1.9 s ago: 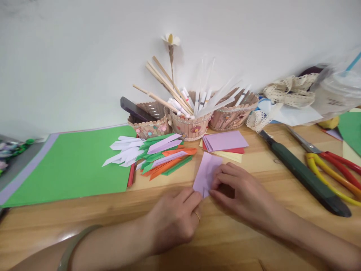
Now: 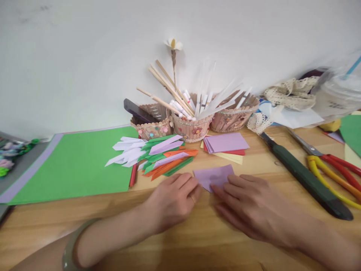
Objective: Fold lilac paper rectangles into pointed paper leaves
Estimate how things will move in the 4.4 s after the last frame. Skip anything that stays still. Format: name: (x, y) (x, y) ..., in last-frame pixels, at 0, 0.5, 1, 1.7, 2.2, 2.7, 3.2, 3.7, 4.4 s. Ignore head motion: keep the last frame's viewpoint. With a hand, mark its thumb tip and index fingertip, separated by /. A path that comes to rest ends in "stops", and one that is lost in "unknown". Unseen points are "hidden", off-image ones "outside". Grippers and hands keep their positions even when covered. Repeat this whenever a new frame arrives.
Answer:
lilac paper piece: (214, 178) (221, 217) (222, 210) (219, 205) stops
left hand: (198, 191)/(197, 192) (201, 198)/(206, 191) (201, 193)/(205, 186) (200, 188)/(204, 181) (199, 191)/(207, 183) (197, 191)/(207, 182) stops
right hand: (217, 202)/(216, 198) (218, 185)/(219, 187) (217, 178)/(216, 182) (218, 185)/(211, 185) (219, 185)/(209, 182) (220, 186)/(211, 185) (218, 184)/(203, 175) (219, 189)/(204, 181) (242, 192)/(231, 193)

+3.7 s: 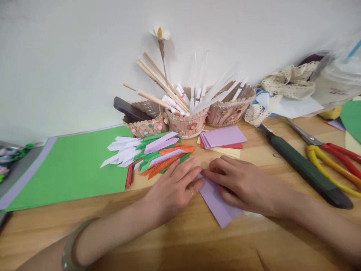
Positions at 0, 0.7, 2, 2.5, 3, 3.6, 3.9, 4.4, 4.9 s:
lilac paper piece: (219, 201) (218, 199) (208, 175) (208, 175) (208, 174) (210, 173) (212, 174) (212, 177) (225, 192)
left hand: (193, 188)/(203, 179) (192, 189)/(202, 180) (200, 201)/(201, 201) (201, 201)/(202, 202) (205, 200)/(206, 196) (206, 198)/(204, 195) (203, 193)/(202, 189) (200, 187)/(201, 184) (200, 192)/(207, 185)
right hand: (217, 184)/(201, 177) (240, 186)/(229, 188) (218, 184)/(218, 191) (217, 182)/(217, 189) (217, 182)/(219, 188) (228, 193)/(213, 192) (230, 194)/(214, 191) (219, 197)/(205, 190) (219, 173)/(212, 173)

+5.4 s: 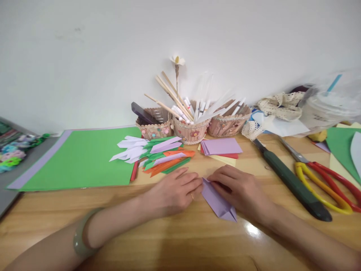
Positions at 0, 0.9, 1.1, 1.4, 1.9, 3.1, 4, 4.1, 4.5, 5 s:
lilac paper piece: (218, 200) (219, 201) (219, 201) (219, 200) (203, 178) stops
left hand: (197, 191)/(204, 186) (196, 192)/(205, 186) (197, 191)/(205, 186) (198, 189)/(205, 185) (190, 192)/(193, 188) (193, 184)/(191, 188) (189, 185)/(188, 188) (189, 185)/(188, 188) (189, 184)/(188, 188) (192, 184)/(197, 183)
right hand: (214, 180)/(208, 180) (219, 186)/(210, 185) (217, 186)/(208, 183) (222, 188)/(209, 183) (227, 182)/(219, 183) (216, 181)/(214, 186) (215, 178)/(216, 184) (215, 178)/(217, 184) (214, 178)/(216, 182) (222, 187)/(211, 185)

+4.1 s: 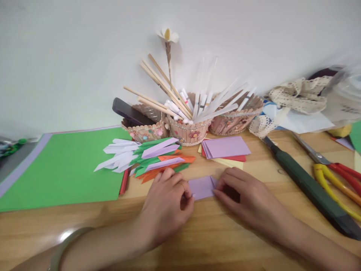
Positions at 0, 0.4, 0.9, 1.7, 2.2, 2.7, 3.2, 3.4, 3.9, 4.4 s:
lilac paper piece: (201, 187) (201, 187) (203, 188) (204, 190) (199, 205) (199, 188) (199, 187) (200, 188) (199, 186) (198, 185)
left hand: (189, 196)/(188, 200) (189, 195)/(187, 199) (191, 199)/(198, 195) (182, 204)/(187, 196) (192, 199)/(197, 184) (187, 193)/(194, 192) (185, 189)/(188, 188) (189, 197)/(190, 189) (187, 191)/(187, 193) (184, 187)/(184, 194)
right hand: (219, 187)/(221, 194) (218, 187)/(220, 192) (229, 204)/(215, 197) (238, 204)/(223, 207) (224, 215)/(199, 208) (223, 197)/(214, 191) (218, 193)/(209, 186) (218, 193)/(208, 184) (216, 188)/(213, 190) (212, 183)/(214, 188)

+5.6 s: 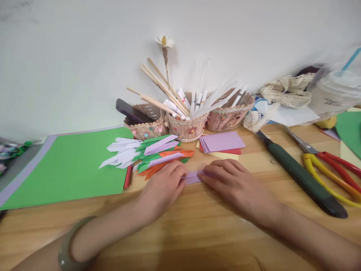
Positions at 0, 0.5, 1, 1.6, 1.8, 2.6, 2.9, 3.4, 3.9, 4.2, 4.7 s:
lilac paper piece: (193, 177) (194, 176) (194, 177) (200, 182) (200, 188) (199, 186) (199, 186) (205, 183) (199, 187) (200, 189) (203, 191)
left hand: (182, 178)/(186, 179) (185, 193)/(194, 181) (178, 193)/(189, 183) (190, 198)/(192, 194) (195, 201)/(191, 203) (186, 186)/(190, 187) (184, 185)/(188, 186) (184, 190)/(195, 182) (193, 185)/(192, 189) (195, 190)/(196, 193) (197, 188)/(193, 194)
right hand: (210, 184)/(199, 177) (211, 194)/(195, 176) (214, 202)/(199, 175) (216, 191)/(205, 177) (216, 191)/(208, 190) (210, 177)/(212, 183) (210, 177)/(211, 181) (214, 173)/(217, 174) (203, 191)/(197, 184) (204, 194)/(202, 194) (210, 191)/(217, 200)

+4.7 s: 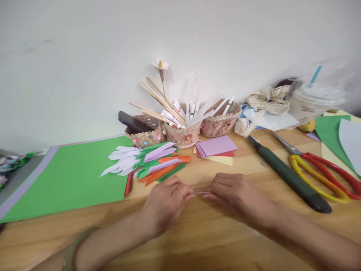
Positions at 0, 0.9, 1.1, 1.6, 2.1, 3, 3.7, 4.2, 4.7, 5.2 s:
lilac paper piece: (200, 193) (197, 187) (193, 185) (192, 186) (127, 156) hidden hidden hidden hidden hidden
lilac paper piece: (218, 145) (218, 145) (218, 145) (218, 145) (218, 145) (210, 148) (208, 183) (196, 186) stops
left hand: (194, 190)/(191, 197) (183, 183)/(180, 188) (172, 176)/(168, 181) (178, 182)/(178, 187) (137, 149)/(141, 149) (188, 186)/(194, 186) (195, 191)/(200, 195) (183, 191)/(189, 196) (181, 187)/(184, 191) (181, 186)/(183, 189)
right hand: (206, 192)/(213, 202) (209, 190)/(215, 203) (211, 190)/(215, 200) (205, 192)/(215, 204) (220, 160)/(220, 166) (215, 152)/(213, 144) (227, 188)/(217, 192) (213, 181)/(215, 186) (211, 178)/(213, 183) (210, 176)/(213, 183)

